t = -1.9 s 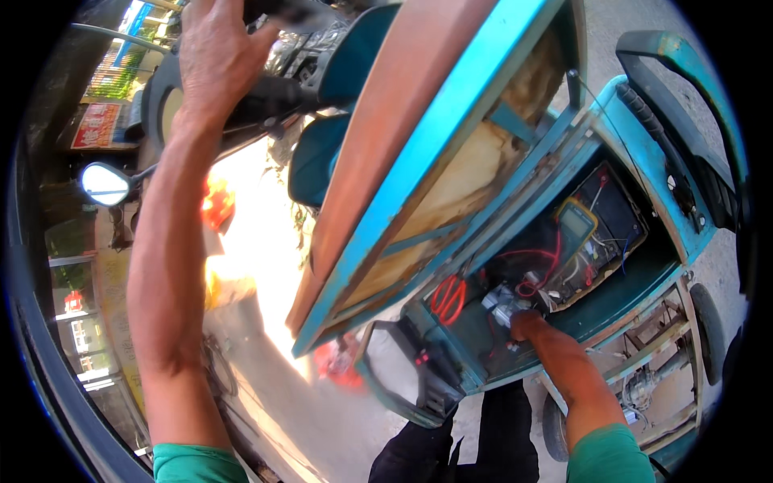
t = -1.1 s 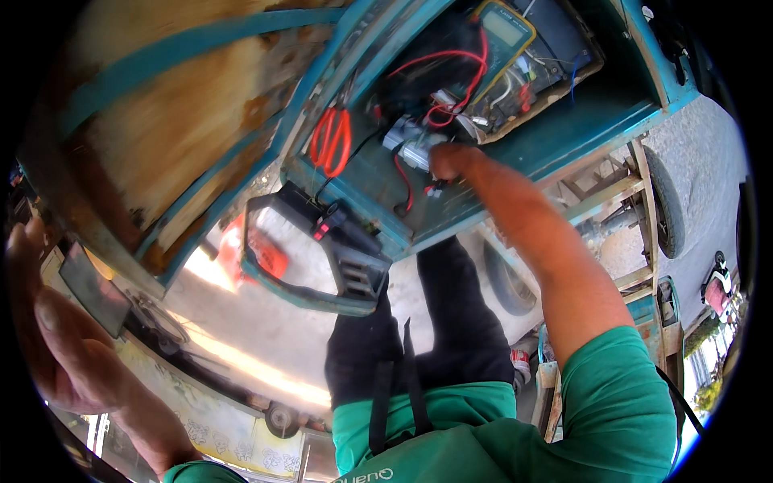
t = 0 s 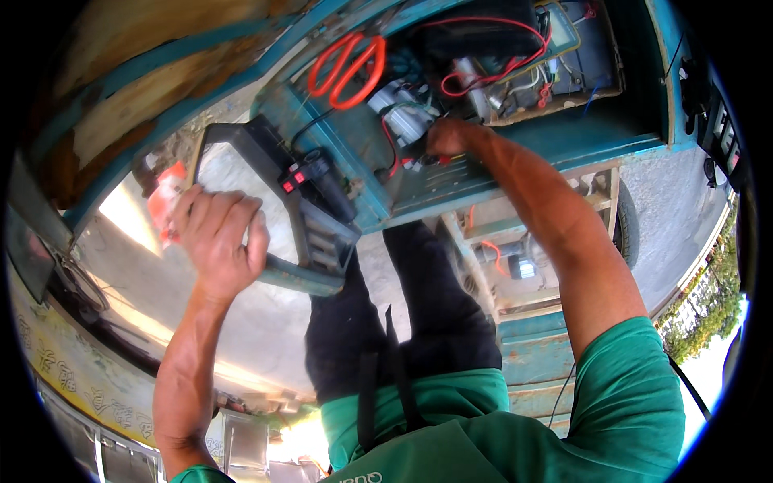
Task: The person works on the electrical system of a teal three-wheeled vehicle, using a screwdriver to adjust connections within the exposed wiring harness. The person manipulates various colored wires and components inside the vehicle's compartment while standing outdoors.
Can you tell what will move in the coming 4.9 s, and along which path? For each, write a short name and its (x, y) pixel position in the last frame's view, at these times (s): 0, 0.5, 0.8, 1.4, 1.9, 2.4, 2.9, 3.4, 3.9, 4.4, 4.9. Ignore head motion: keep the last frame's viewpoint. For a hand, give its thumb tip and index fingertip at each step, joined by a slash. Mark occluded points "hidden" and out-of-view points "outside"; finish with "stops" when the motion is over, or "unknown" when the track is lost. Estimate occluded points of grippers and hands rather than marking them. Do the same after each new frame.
left hand: (258, 214)/(257, 206) (257, 216)/(255, 205) (259, 218)/(258, 205) (264, 221)/(261, 206) (267, 223)/(266, 210) (266, 222)/(265, 212) (265, 220)/(262, 207) (272, 218)/(268, 211) (326, 204)/(336, 188) (324, 202)/(333, 193) (360, 171)/(364, 162)
right hand: (431, 154)/(437, 150) (435, 168)/(441, 162) (438, 179)/(442, 173) (484, 170)/(497, 163) (489, 155)/(500, 153) (491, 154)/(499, 151) (490, 153)/(497, 149) (487, 158)/(494, 157) (484, 150)/(490, 148) (399, 140)/(393, 143) (403, 145)/(398, 140)

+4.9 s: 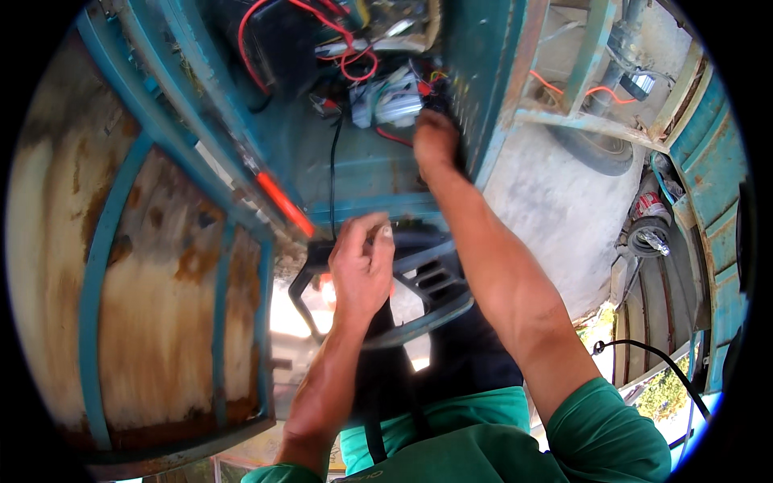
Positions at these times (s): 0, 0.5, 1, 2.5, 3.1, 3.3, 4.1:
wiring harness with plastic connectors: (399, 94) (403, 95) (402, 96) (418, 94) (425, 92) (424, 93) (411, 91)
left hand: (388, 229)/(385, 215) (413, 123)/(409, 112) (402, 120)/(403, 115) (420, 90)/(422, 94) (439, 91)/(436, 88) (433, 93)/(432, 90) (421, 110)/(423, 105)

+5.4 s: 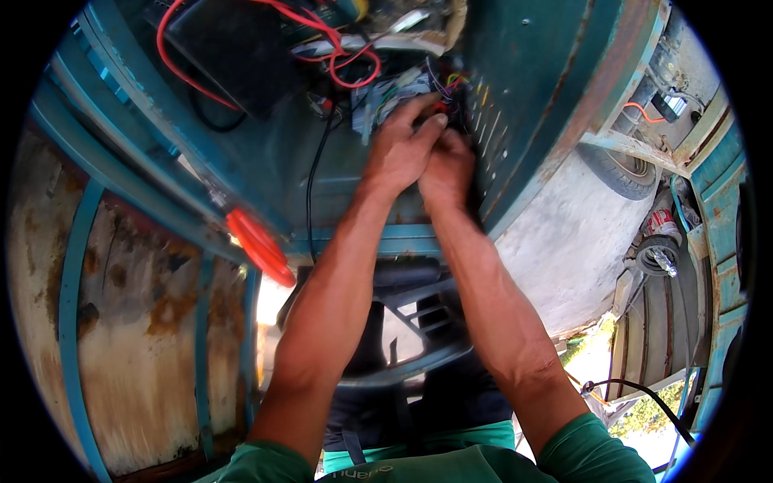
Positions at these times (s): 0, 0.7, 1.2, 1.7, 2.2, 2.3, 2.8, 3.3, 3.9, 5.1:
wiring harness with plastic connectors: (422, 95) (424, 95) (420, 97) (416, 98) (432, 90) (433, 90) (437, 90) (432, 93) stops
left hand: (439, 117)/(435, 100) (464, 150)/(463, 127) (400, 123)/(403, 117) (400, 126)/(400, 119) (434, 96)/(430, 87) (431, 89)/(429, 82) (427, 69)/(421, 60) (440, 108)/(440, 99) (424, 99)/(421, 93) (460, 141)/(466, 120)
right hand: (427, 132)/(426, 131) (424, 136)/(426, 134) (432, 132)/(432, 128) (424, 134)/(423, 132) (423, 138)/(418, 133) (423, 139)/(419, 134) (427, 141)/(424, 137) (425, 136)/(424, 138) (425, 139)/(424, 131) (409, 137)/(424, 125)

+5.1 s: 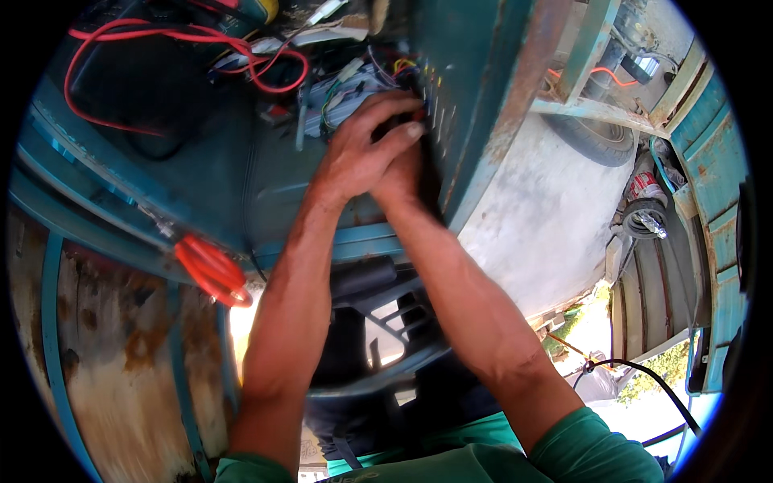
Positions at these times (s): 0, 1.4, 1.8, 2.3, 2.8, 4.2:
wiring harness with plastic connectors: (374, 87) (374, 89) (367, 91) (360, 76) stops
left hand: (410, 129)/(414, 105) (334, 79)/(334, 90) (323, 79)/(333, 83) (319, 82)/(325, 82) (330, 90)/(337, 75) (338, 78)/(341, 80)
right hand: (360, 132)/(374, 118) (368, 130)/(372, 120) (368, 125)/(373, 123) (341, 91)/(338, 91) (342, 84)/(342, 75) (353, 86)/(350, 74)

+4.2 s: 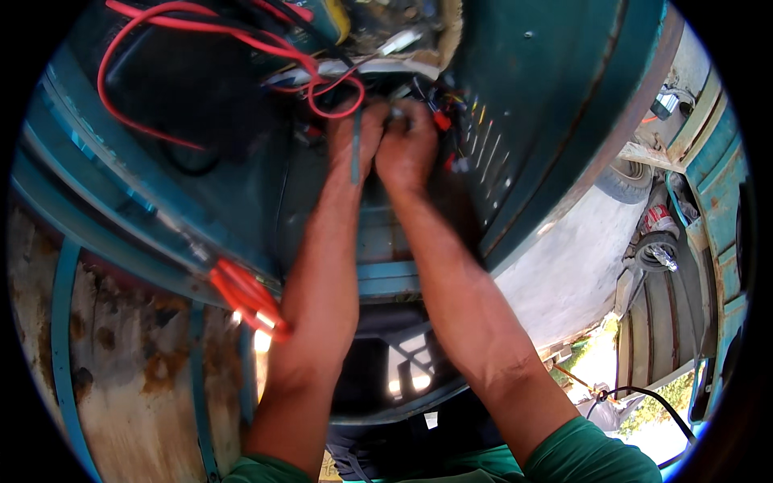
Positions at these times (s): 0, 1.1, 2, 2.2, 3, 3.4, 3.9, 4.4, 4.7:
left hand: (385, 106)/(386, 108) (311, 130)/(314, 128) (328, 121)/(328, 120) (325, 122)/(328, 124) (317, 101)/(307, 105) (320, 112)/(303, 109) (328, 133)/(327, 125) (329, 117)/(327, 115) (334, 114)/(328, 121)

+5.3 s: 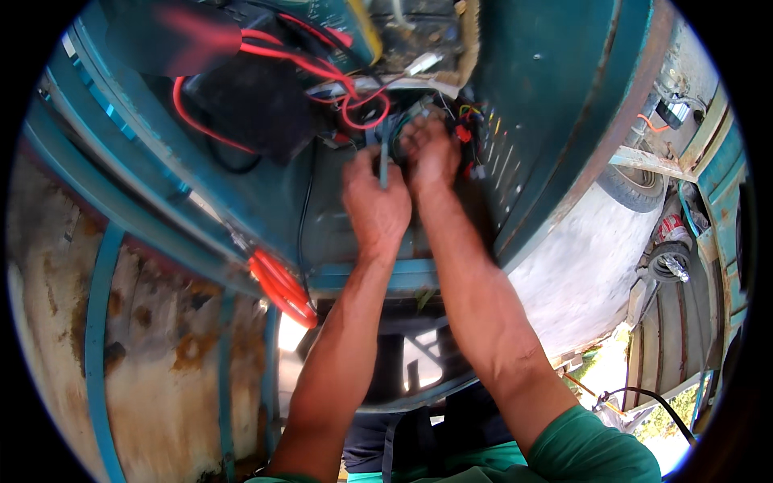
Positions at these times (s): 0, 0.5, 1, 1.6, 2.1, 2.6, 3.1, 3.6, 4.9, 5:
small thin screwdriver: hidden (394, 159) (389, 172) (368, 186) (408, 150) (418, 128) (418, 132) (417, 132) stops
left hand: (386, 163)/(381, 153) (394, 165)/(390, 156) (386, 181)/(383, 181) (372, 199)/(368, 182) (407, 166)/(408, 146) (411, 137)/(416, 123) (408, 138)/(414, 125) (405, 139)/(411, 127) stops
right hand: (432, 116)/(430, 111) (436, 109)/(429, 112) (451, 105)/(430, 105) (448, 108)/(426, 109) (446, 106)/(423, 109) (449, 105)/(425, 107) (450, 106)/(427, 109) (450, 106)/(425, 111) (444, 106)/(421, 112) (444, 106)/(421, 112)

